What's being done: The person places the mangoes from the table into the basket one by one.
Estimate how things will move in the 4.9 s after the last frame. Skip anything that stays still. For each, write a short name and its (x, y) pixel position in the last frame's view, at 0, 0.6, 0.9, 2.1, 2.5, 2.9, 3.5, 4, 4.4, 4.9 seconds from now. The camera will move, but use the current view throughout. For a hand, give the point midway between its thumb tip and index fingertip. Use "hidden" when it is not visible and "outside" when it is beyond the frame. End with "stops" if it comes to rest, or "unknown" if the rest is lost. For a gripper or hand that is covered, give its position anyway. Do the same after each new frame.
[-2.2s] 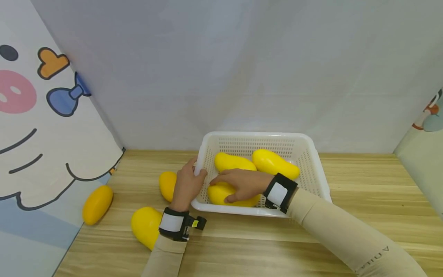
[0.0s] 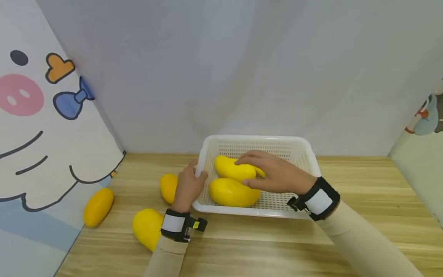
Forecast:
right hand: (236, 172) (257, 170) (272, 172) (297, 179) (300, 176) (310, 164) (323, 155) (318, 161) (305, 163) (298, 168)

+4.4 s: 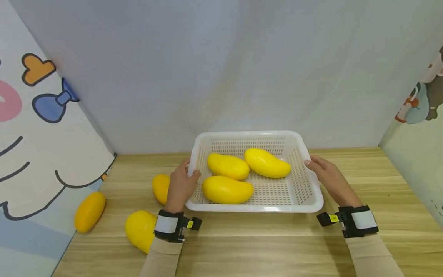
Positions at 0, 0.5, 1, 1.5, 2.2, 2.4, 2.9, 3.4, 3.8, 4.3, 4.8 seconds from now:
left hand: (195, 162) (195, 162) (195, 162) (195, 162) (195, 162) (188, 159) (174, 155) (170, 158) (162, 171) (164, 199) (163, 212)

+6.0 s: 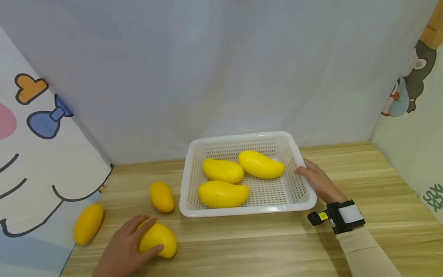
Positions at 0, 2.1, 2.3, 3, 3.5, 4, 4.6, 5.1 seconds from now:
large yellow mango: (156, 240) (151, 225) (151, 223) (155, 210) (167, 201) (179, 190) (206, 180) (222, 170)
left hand: (161, 227) (153, 220) (152, 218) (156, 206) (164, 198) (175, 189) (192, 179) (210, 170)

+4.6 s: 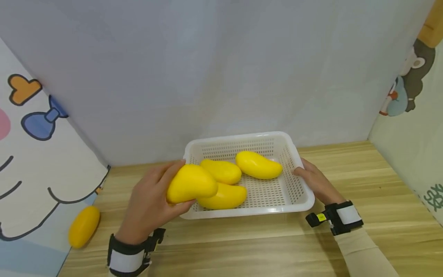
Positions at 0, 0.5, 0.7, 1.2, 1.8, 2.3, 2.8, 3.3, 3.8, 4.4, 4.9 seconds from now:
large yellow mango: (191, 183) (210, 173) (218, 170) (244, 165) (260, 166) (265, 171) (269, 180) (271, 185) (273, 190) stops
left hand: (189, 180) (207, 171) (214, 168) (238, 162) (254, 162) (259, 169) (264, 176) (266, 181) (268, 186) stops

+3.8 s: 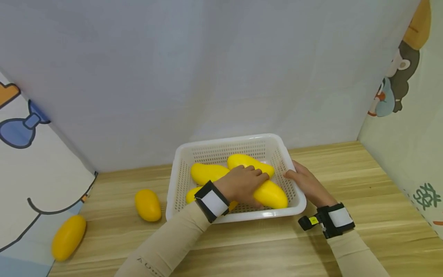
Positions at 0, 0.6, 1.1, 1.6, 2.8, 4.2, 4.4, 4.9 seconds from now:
left hand: (261, 190) (262, 191) (263, 191) (263, 192) (263, 192) (265, 189) (267, 184) (264, 163)

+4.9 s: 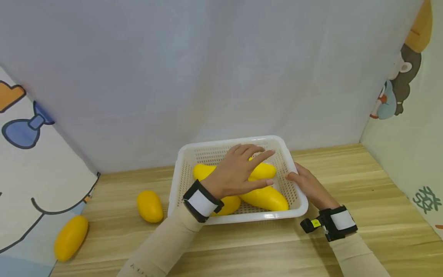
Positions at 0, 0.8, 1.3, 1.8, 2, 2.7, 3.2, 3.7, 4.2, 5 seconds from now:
left hand: (266, 165) (230, 147) (202, 149) (175, 155) (167, 156) (153, 168) (148, 174) (142, 172) (145, 176) (150, 180)

